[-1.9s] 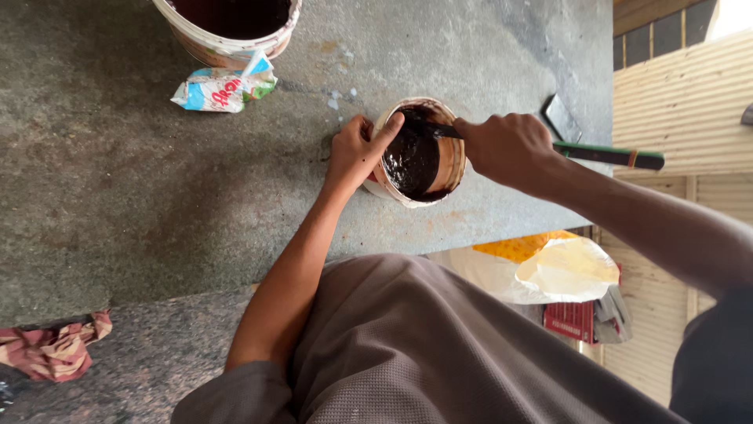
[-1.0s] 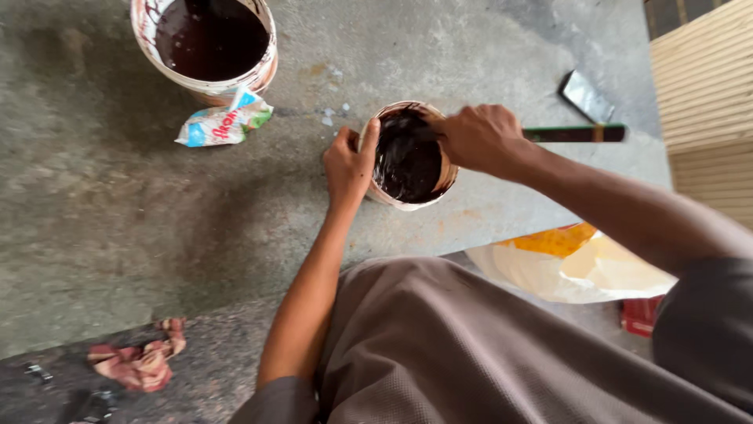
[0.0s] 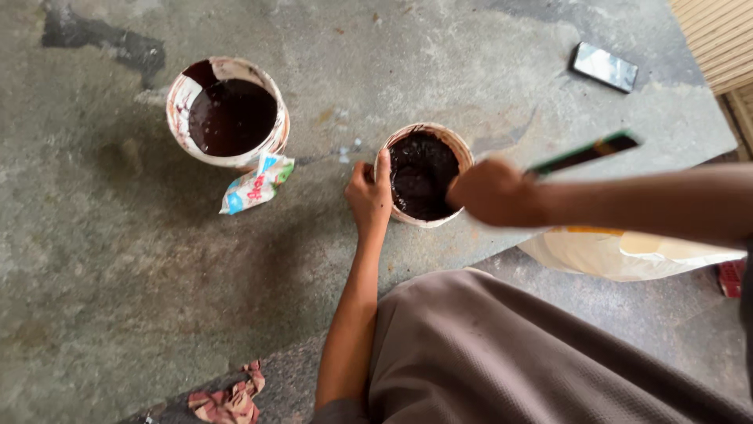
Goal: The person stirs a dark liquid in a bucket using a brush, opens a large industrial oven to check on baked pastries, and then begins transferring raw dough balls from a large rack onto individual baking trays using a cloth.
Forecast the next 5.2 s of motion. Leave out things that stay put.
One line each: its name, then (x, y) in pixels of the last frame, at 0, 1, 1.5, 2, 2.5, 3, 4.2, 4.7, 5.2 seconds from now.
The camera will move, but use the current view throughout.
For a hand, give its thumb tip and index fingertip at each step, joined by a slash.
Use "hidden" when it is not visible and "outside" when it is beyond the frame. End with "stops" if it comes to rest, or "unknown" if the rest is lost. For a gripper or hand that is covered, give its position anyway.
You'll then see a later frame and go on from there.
long green-handled knife: (518, 179) (498, 132) (494, 164) (513, 139) (502, 178) (518, 131) (523, 140) (540, 175) (535, 146)
right hand: (466, 185)/(469, 181) (447, 156)/(454, 160) (446, 189)/(457, 189) (464, 161)/(473, 163) (461, 193)/(472, 195) (462, 140)/(471, 145) (488, 162)/(495, 154) (482, 167)/(491, 170) (438, 180)/(452, 184)

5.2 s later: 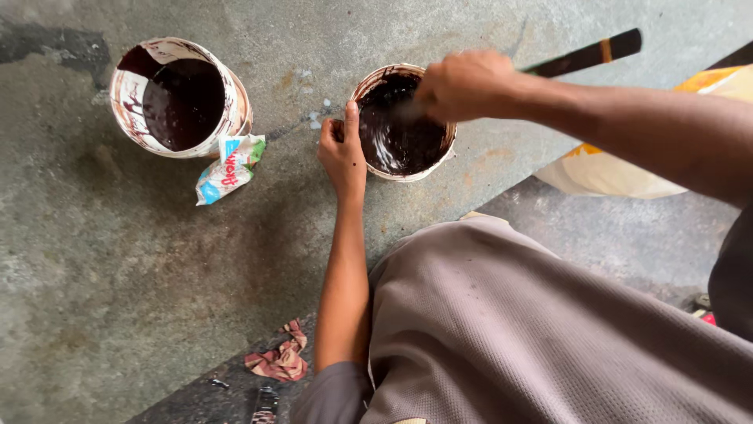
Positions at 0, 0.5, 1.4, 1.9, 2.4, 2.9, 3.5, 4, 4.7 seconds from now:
long green-handled knife: (515, 77) (504, 119) (496, 82) (525, 111) (498, 141) (489, 101) (473, 131) (487, 139) (446, 76)
small white bucket of chocolate mixture: (401, 122) (400, 122) (404, 124) (407, 130) (397, 129) (376, 134) (374, 127) (384, 123) (376, 123)
left hand: (351, 106)/(353, 139) (350, 105)/(353, 134) (352, 108)/(352, 136) (360, 105)/(357, 135) (346, 104)/(344, 135) (327, 108)/(324, 137) (322, 98)/(318, 126) (333, 99)/(329, 121) (322, 111)/(326, 137)
right hand: (411, 135)/(430, 136) (445, 134)/(455, 139) (481, 116)/(486, 106) (417, 151)/(441, 154) (437, 136)/(449, 129) (405, 120)/(423, 119) (420, 158)/(428, 149) (427, 132)/(418, 110) (406, 134)/(413, 126)

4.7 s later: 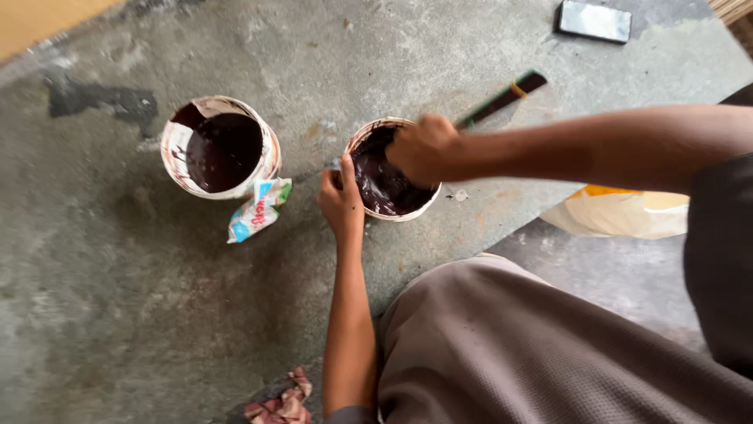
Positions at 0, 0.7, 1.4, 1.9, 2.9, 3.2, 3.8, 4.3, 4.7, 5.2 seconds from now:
long green-handled knife: (456, 127) (470, 111) (490, 164) (489, 109) (493, 165) (495, 161) (485, 166) (487, 172) (481, 173) (481, 173)
small white bucket of chocolate mixture: (393, 168) (388, 170) (391, 163) (393, 173) (394, 169) (395, 171) (395, 170) (400, 173) (397, 170) (378, 186)
left hand: (345, 158)/(347, 181) (343, 158)/(350, 181) (346, 150)/(352, 171) (346, 161)/(356, 182) (337, 163)/(357, 186) (347, 156)/(354, 183) (346, 158)/(352, 183) (348, 162)/(346, 183) (344, 160)/(341, 189) (316, 237)/(307, 253)
right hand: (421, 177)/(427, 170) (424, 149)/(432, 146) (441, 187)/(448, 186) (428, 143)/(443, 149) (429, 182)/(435, 178) (444, 177)/(451, 174) (453, 171)/(423, 166) (453, 192)/(434, 170) (446, 238)/(420, 215) (422, 270)/(394, 252)

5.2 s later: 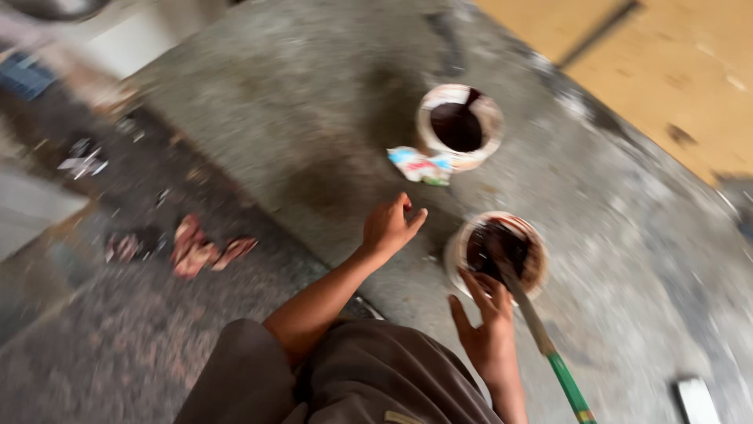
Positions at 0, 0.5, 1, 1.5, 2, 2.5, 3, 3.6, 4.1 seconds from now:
left hand: (425, 211)/(407, 210) (249, 251)/(237, 257) (168, 356)/(159, 364) outside outside outside outside unknown
right hand: (450, 300)/(459, 270) (336, 261)/(328, 228) (243, 343)/(216, 313) outside outside outside outside outside outside

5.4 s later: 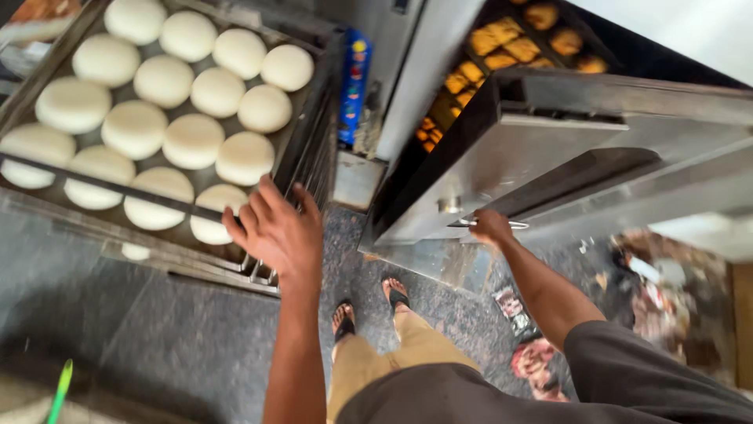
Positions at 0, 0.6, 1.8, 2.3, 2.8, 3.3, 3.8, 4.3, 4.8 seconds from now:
steel oven door with window: (547, 183) (597, 281) (667, 381) stops
left hand: (291, 186)/(265, 178) (311, 210)/(272, 188) outside outside outside outside outside outside outside
right hand: (468, 227)/(473, 218) (557, 395)/(557, 366) outside outside outside outside outside outside outside

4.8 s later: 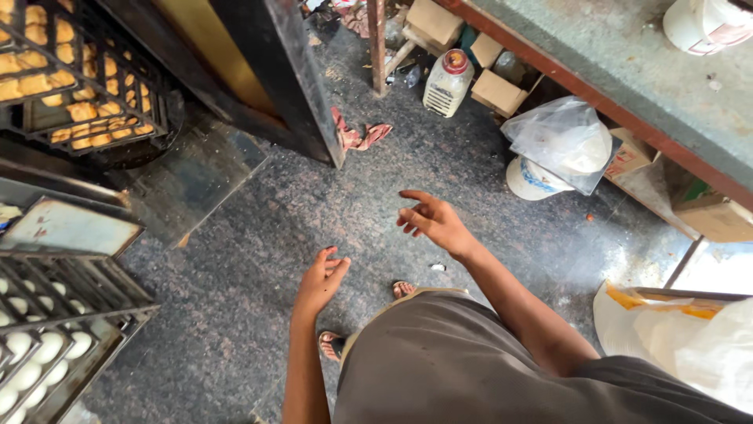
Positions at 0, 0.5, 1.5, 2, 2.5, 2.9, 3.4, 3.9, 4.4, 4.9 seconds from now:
red and beige checked cloth: (356, 134) (356, 134) (356, 134) (347, 136) (376, 70) (395, 48) (344, 163) (316, 290) outside outside
left hand: (346, 261)/(333, 250) (368, 205)/(358, 199) (368, 123)/(362, 129) (364, 138)/(352, 141) (380, 83)/(378, 74) (382, 57)/(380, 49) (336, 140)/(329, 117) (276, 302)/(258, 250) outside outside
right hand: (405, 213)/(399, 196) (478, 76)/(488, 58) unknown

